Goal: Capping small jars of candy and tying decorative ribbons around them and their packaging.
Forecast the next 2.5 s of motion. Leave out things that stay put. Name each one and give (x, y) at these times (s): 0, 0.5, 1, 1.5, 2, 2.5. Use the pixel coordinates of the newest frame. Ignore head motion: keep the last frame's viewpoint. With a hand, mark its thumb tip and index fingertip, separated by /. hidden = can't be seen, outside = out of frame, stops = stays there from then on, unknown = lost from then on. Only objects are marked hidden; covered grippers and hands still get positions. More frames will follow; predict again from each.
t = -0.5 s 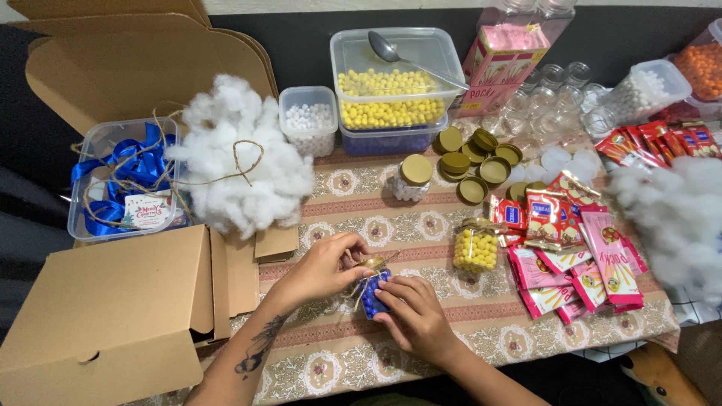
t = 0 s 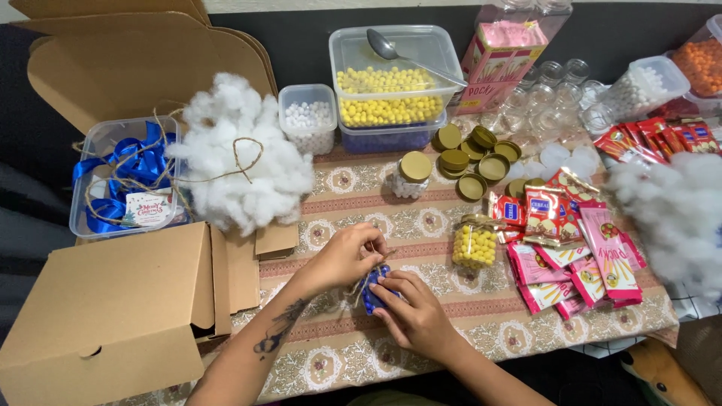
small jar of blue candies with gold lid and twine bow: (376, 288) (374, 284) (374, 284) (375, 283) (379, 287) (413, 257)
left hand: (380, 257)/(383, 259) (384, 246)/(396, 239) (386, 251)/(376, 234) (357, 237)/(361, 236) (339, 235)/(344, 248) (392, 299)/(390, 227)
right hand: (375, 312)/(372, 287) (374, 311)/(373, 287) (374, 311)/(373, 287) (379, 312)/(367, 289) (371, 321)/(403, 239) (406, 287)/(434, 238)

